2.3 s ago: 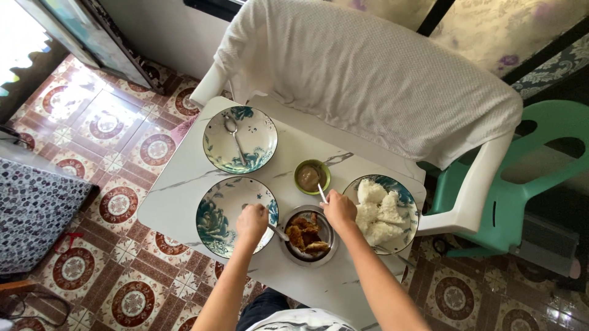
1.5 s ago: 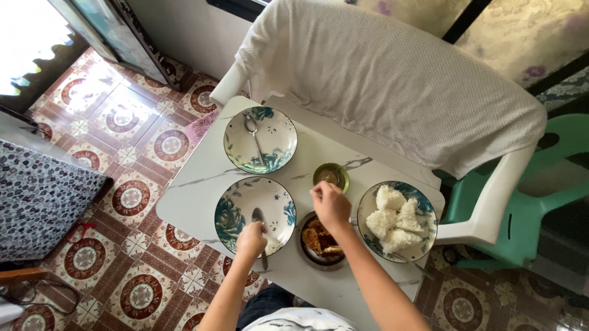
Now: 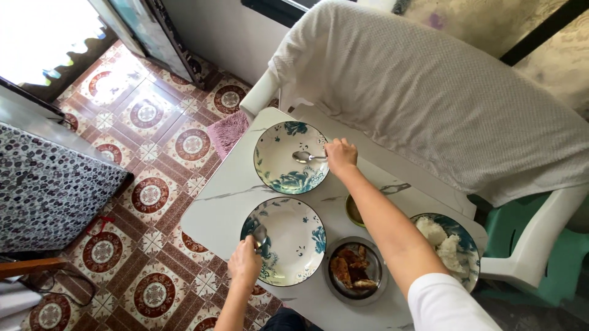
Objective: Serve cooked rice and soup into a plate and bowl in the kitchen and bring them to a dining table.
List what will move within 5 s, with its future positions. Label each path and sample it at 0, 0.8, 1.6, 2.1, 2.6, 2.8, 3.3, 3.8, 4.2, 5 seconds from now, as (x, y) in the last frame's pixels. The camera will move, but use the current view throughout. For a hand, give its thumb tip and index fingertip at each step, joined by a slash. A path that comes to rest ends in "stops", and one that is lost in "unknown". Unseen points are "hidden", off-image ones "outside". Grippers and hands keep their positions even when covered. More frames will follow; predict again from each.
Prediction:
floral serving plate of rice: (444, 250) (444, 250) (418, 249) (430, 262) (366, 290) (308, 289) (251, 275) (245, 248) (244, 236) (241, 231)
metal serving spoon: (452, 309) (452, 309) (452, 309) (464, 327) outside outside (288, 321) (277, 294) (274, 268) (266, 260)
metal tablespoon: (259, 239) (262, 243) (251, 280) stops
wedge of white rice: (445, 286) (445, 286) (424, 273) (437, 287) (385, 324) (324, 319) (267, 298) (269, 255) (259, 251) (259, 238)
triangular chunk of white rice: (450, 252) (450, 252) (431, 243) (443, 255) (380, 271) (321, 269) (256, 256) (245, 229) (244, 218) (244, 213)
rounded chunk of white rice: (430, 231) (430, 231) (409, 222) (417, 233) (344, 253) (286, 257) (222, 257) (217, 242) (215, 231) (216, 224)
left hand: (252, 254)/(254, 245) (255, 249)/(249, 242) (394, 278)/(392, 276) (382, 264)/(385, 270) (302, 255)/(338, 267) (253, 262)/(283, 263) (188, 271)/(212, 272) (181, 267)/(206, 256) (181, 253)/(205, 246) (181, 238)/(205, 236)
right hand: (333, 155)/(328, 155) (376, 252)/(379, 251) (457, 279)/(455, 269) (478, 295)/(475, 283) (422, 308)/(414, 286) (358, 302)/(350, 282) (284, 290)/(290, 269) (291, 276)/(306, 271) (290, 261)/(298, 262) (255, 261)/(285, 255)

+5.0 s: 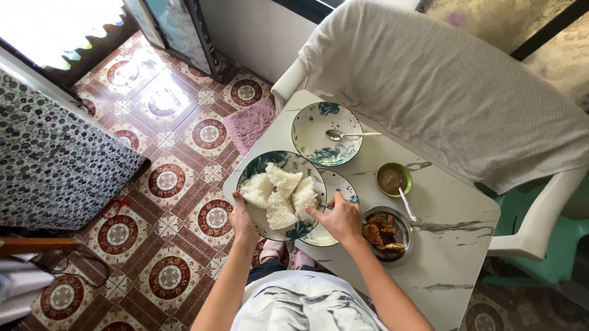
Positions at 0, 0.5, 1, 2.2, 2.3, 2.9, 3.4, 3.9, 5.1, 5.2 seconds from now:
floral serving plate of rice: (281, 196) (269, 194) (267, 194) (285, 193) (288, 194) (293, 192) (289, 183) (277, 180) (300, 189) (304, 191)
metal serving spoon: (322, 205) (346, 202) (337, 211) (314, 184) (310, 183) (313, 175) (331, 151) (335, 139) (303, 165) (303, 169)
wedge of white rice: (305, 196) (329, 191) (319, 207) hidden hidden hidden (326, 217) stops
triangular chunk of white rice: (283, 180) (271, 180) (267, 179) (289, 175) (292, 175) (297, 169) (312, 141) (318, 135) stops
rounded chunk of white rice: (256, 190) (245, 190) (240, 191) (261, 185) (263, 186) (269, 182) (267, 172) (253, 171) (278, 176) (279, 178)
left hand: (235, 194)/(250, 197) (224, 194)/(239, 198) (219, 196)/(236, 200) (240, 186)/(255, 197) (243, 186)/(257, 194) (248, 181)/(262, 189) (245, 172)/(260, 182) (231, 172)/(248, 181) (257, 171)/(268, 179) (260, 172)/(272, 181)
right hand: (307, 211)/(331, 209) (331, 207)/(355, 206) (317, 222)/(349, 208) (320, 185)/(323, 186) (316, 185)/(319, 185) (308, 178)/(329, 185) (325, 150)/(346, 162) (329, 140)/(351, 145) (321, 177)/(318, 169) (323, 177)/(321, 173)

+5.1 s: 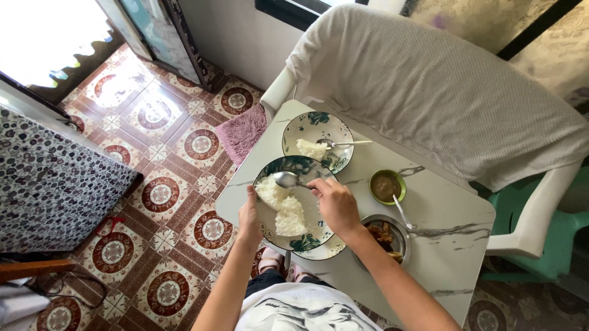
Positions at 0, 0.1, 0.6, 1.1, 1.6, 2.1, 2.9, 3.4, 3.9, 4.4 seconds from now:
floral serving plate of rice: (294, 203) (298, 204) (305, 207) (312, 207) (311, 209) (306, 210) (306, 212) (299, 203) (279, 200) (272, 200)
metal serving spoon: (294, 182) (295, 186) (294, 193) (299, 194) (300, 193) (316, 184) (307, 188) (315, 177) (333, 140) (324, 133)
small lump of white rice: hidden hidden (289, 183) (294, 182) (296, 184) (292, 174) (290, 187) (296, 175) (315, 134) (311, 134)
rounded chunk of white rice: (271, 191) (272, 192) (278, 197) (282, 196) (282, 196) (275, 196) (276, 204) (271, 196) (251, 198) (243, 201)
left hand: (249, 188)/(261, 194) (252, 189)/(265, 195) (257, 187)/(273, 193) (261, 187)/(276, 192) (262, 185)/(278, 191) (256, 187)/(259, 195) (262, 186)/(275, 196) (255, 179)/(269, 190) (234, 185)/(248, 196) (225, 186)/(232, 200)
right hand: (314, 193)/(310, 186) (315, 193)/(313, 189) (325, 203)/(311, 195) (329, 204)/(315, 193) (327, 198)/(319, 192) (338, 180)/(336, 183) (313, 191)/(315, 187) (324, 181)/(324, 177) (338, 144)/(340, 139) (335, 131)/(332, 132)

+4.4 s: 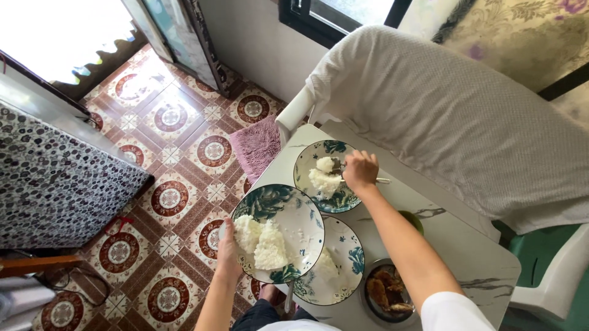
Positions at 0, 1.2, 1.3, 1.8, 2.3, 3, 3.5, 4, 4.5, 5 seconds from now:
floral serving plate of rice: (277, 234) (321, 258) (322, 258) (326, 265) (326, 263) (327, 271) (321, 263) (275, 256) (259, 258) (272, 247)
metal serving spoon: (339, 165) (305, 263) (303, 263) (311, 261) (320, 257) (323, 256) (322, 257) (354, 241) (352, 261) (363, 274)
rounded chunk of white rice: (247, 233) (289, 247) (288, 247) (295, 250) (299, 244) (294, 253) (293, 256) (329, 230) (335, 244) (336, 247)
left hand: (229, 219)/(236, 228) (273, 221)/(290, 227) (271, 224)/(290, 229) (278, 227)/(290, 230) (279, 225)/(279, 226) (282, 227)/(295, 234) (276, 226)/(289, 229) (226, 236)/(239, 235) (205, 246)/(210, 242) (222, 231)/(223, 228)
right hand: (350, 165)/(347, 165) (331, 271)/(320, 265) (332, 273)/(319, 264) (337, 262)/(327, 261) (345, 253)/(336, 252) (326, 255)/(329, 252) (304, 258)/(335, 248) (341, 234)/(368, 236) (363, 255)/(369, 257) (380, 283)/(379, 279)

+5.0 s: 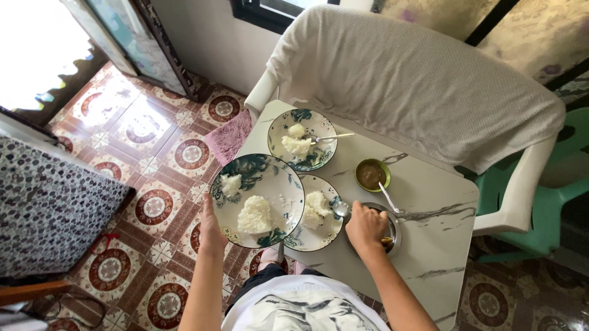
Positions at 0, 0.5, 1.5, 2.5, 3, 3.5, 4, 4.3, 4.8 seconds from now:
floral serving plate of rice: (257, 200) (271, 191) (394, 210) (419, 204) (440, 205) stops
metal serving spoon: (342, 210) (310, 187) (440, 224) (451, 215) (466, 217) stops
metal tablespoon: (281, 252) (281, 252) (281, 252) (281, 252) (281, 252) (297, 214) (289, 228) (287, 227) (380, 233)
left hand: (208, 192)/(210, 198) (221, 176)/(232, 179) (357, 179)/(371, 183) (405, 192)/(384, 192) (401, 189)/(400, 202) (284, 209)/(281, 213) (286, 210)/(278, 209) (273, 210)/(277, 205) (280, 236)/(253, 234)
right hand: (359, 217)/(358, 214) (328, 202)/(328, 198) (449, 210)/(448, 212) (461, 208)/(458, 208) (478, 199)/(485, 193) (382, 230)/(382, 220) (278, 238)/(295, 232) (277, 237)/(288, 238) (383, 241)/(381, 242)

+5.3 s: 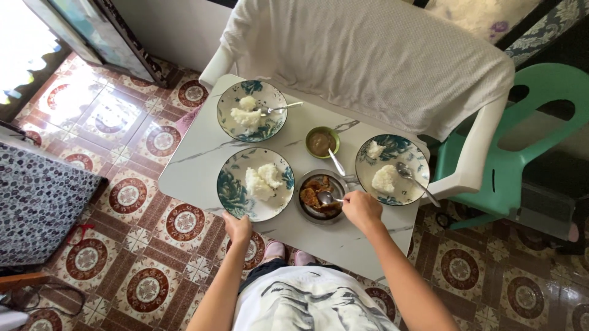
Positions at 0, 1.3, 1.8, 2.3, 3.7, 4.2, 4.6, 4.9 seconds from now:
metal tablespoon: (330, 199) (325, 198) (325, 202) (326, 196) (279, 189) (335, 209) (336, 212) (332, 214)
piece of brown fried meat: (309, 198) (309, 198) (309, 199) (310, 194) hidden (245, 201) stops
left hand: (244, 215)/(228, 211) (286, 220)/(295, 214) (293, 219)/(302, 206) (289, 206)/(302, 197) (244, 201)/(250, 194) (303, 204)/(303, 197) (306, 206)/(306, 204) (308, 209)/(307, 203)
right hand: (347, 202)/(345, 201) (338, 201)/(338, 201) (340, 205)/(339, 207) (339, 198)/(336, 202) (295, 194)/(298, 193) (348, 211)/(352, 210) (348, 216)/(351, 213) (341, 223)/(347, 222)

